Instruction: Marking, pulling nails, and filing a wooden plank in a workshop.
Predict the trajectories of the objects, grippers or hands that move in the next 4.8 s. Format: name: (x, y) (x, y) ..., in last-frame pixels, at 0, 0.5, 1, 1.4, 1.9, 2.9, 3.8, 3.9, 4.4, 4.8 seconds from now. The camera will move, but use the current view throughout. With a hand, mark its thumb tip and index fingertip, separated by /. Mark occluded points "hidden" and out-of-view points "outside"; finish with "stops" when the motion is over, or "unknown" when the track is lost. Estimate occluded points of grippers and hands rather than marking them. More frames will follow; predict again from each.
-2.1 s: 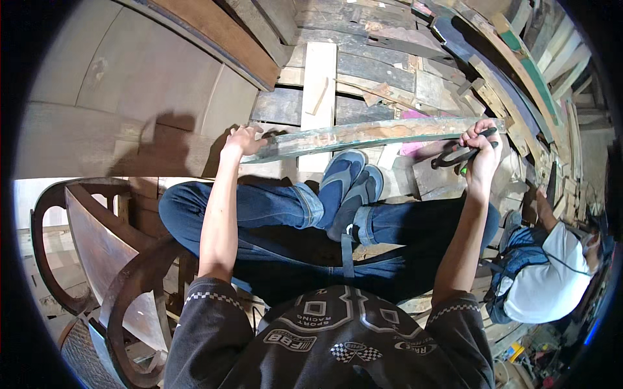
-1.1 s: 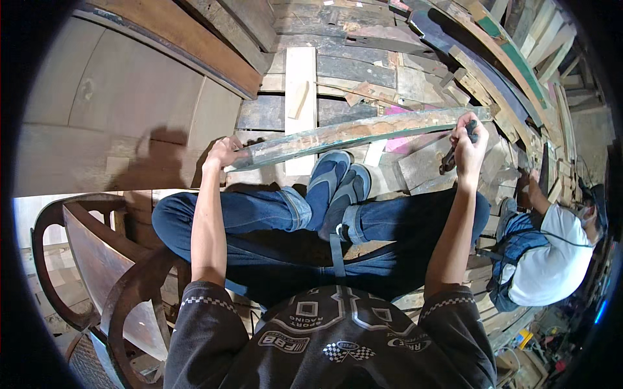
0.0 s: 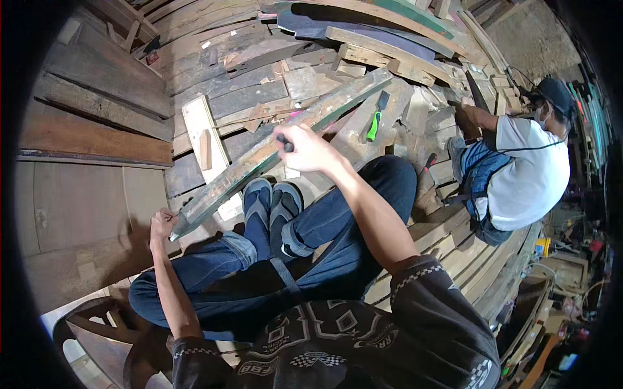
long wooden plank with worn green paint: (276, 147) (279, 144) (280, 142) (274, 147) (279, 148) (279, 148) (263, 157) stops
dark metal pincers: (285, 143) (268, 172) (271, 171) (306, 150) (352, 124) (333, 164) stops
left hand: (176, 218)/(172, 215) (176, 219)/(171, 216) (179, 214)/(173, 213) (180, 213)/(174, 212) (188, 217)/(179, 213) (198, 221)/(183, 211) (207, 299)/(200, 294) (227, 348)/(223, 347) (287, 376)/(287, 376) (285, 372)/(286, 373)
right hand: (284, 150)/(282, 142) (272, 177)/(263, 166) (276, 171)/(264, 163) (285, 148)/(277, 136) (335, 112)/(340, 104) (378, 205)/(377, 195) (377, 141)/(376, 146) (296, 172)/(300, 170) (282, 197)/(285, 192) (293, 202)/(298, 195)

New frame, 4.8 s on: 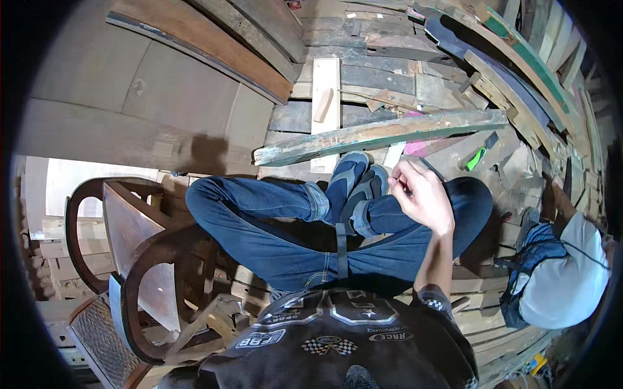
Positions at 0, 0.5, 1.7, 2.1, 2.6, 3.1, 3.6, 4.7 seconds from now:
long wooden plank with worn green paint: (382, 133) (382, 133) (382, 132) (386, 130) (384, 133) (394, 127) (403, 125) (381, 132)
flat brown wooden filing stick: hidden hidden hidden hidden hidden hidden (445, 308) (496, 291)
left hand: (277, 327)/(277, 328) (262, 320)/(261, 322) (296, 159)/(293, 137) (294, 158)/(289, 136) (296, 160)/(292, 137) (291, 160)/(286, 139) (290, 156)/(282, 132) (308, 158)/(300, 136)
right hand: (393, 182)/(400, 178) (405, 185)/(411, 182) (406, 154)/(409, 145) (392, 159)/(397, 148) (399, 158)/(406, 151) (510, 218)/(511, 222) (430, 298)/(434, 303) (489, 298)/(491, 303)

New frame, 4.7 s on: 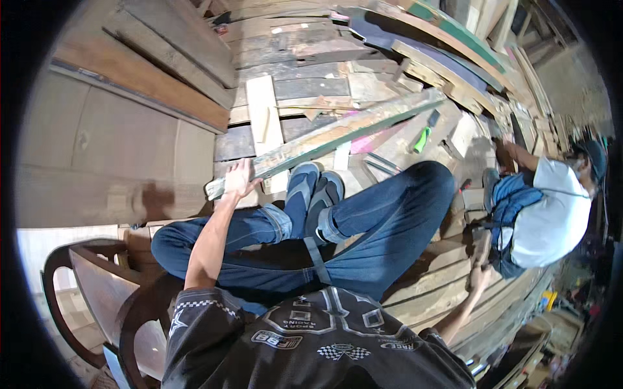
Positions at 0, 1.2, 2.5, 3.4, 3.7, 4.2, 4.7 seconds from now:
flat brown wooden filing stick: (480, 255) (307, 144) (366, 123) (378, 118) (390, 118) (347, 139) (394, 116)
left hand: (260, 180)/(248, 159) (267, 169)/(252, 149) (265, 169)/(250, 148) (270, 166)/(257, 145) (268, 167)/(255, 145) (262, 171)/(250, 149) (267, 167)/(255, 147)
right hand: (476, 263)/(479, 268) (315, 163)/(326, 157) (356, 143)/(368, 139) (374, 142)/(378, 133) (383, 139)/(390, 133) (365, 152)/(373, 144) (386, 137)/(394, 134)

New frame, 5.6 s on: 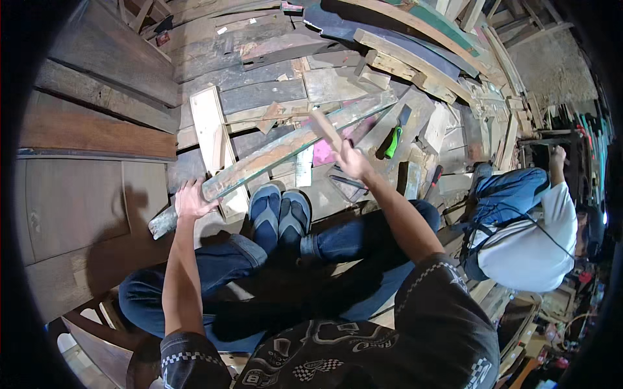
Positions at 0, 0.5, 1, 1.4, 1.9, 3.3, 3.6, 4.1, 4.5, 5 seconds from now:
long wooden plank with worn green paint: (276, 152) (272, 154) (269, 155) (272, 154) (273, 155) (263, 160) stops
flat brown wooden filing stick: (327, 131) (304, 142) (293, 148) (296, 143) (342, 121) (231, 168) (234, 177) stops
right hand: (336, 152)/(345, 144) (319, 161)/(326, 148) (316, 161)/(323, 151) (314, 162)/(323, 151) (338, 143)/(348, 141) (238, 188)/(255, 180) (240, 197)/(258, 185) (240, 195)/(256, 186) (240, 196)/(258, 184) (241, 199)/(260, 189)

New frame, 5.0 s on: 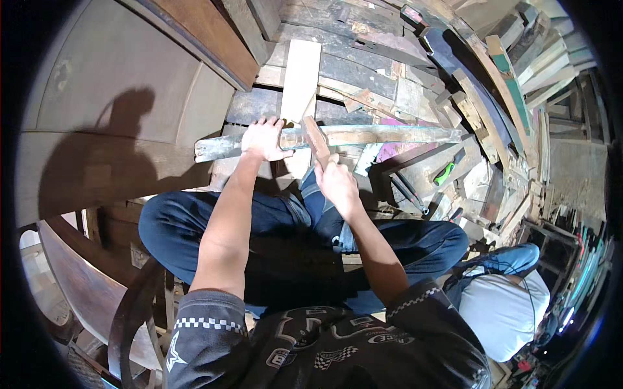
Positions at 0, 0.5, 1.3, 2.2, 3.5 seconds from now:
flat brown wooden filing stick: (316, 141) (358, 122) (360, 147) stops
left hand: (288, 154)/(279, 123) (291, 153)/(281, 123) (296, 136)/(290, 124) (304, 127)/(301, 125) (320, 115)/(311, 112)
right hand: (315, 161)/(333, 160) (362, 144)/(366, 144) (362, 168)/(371, 170) stops

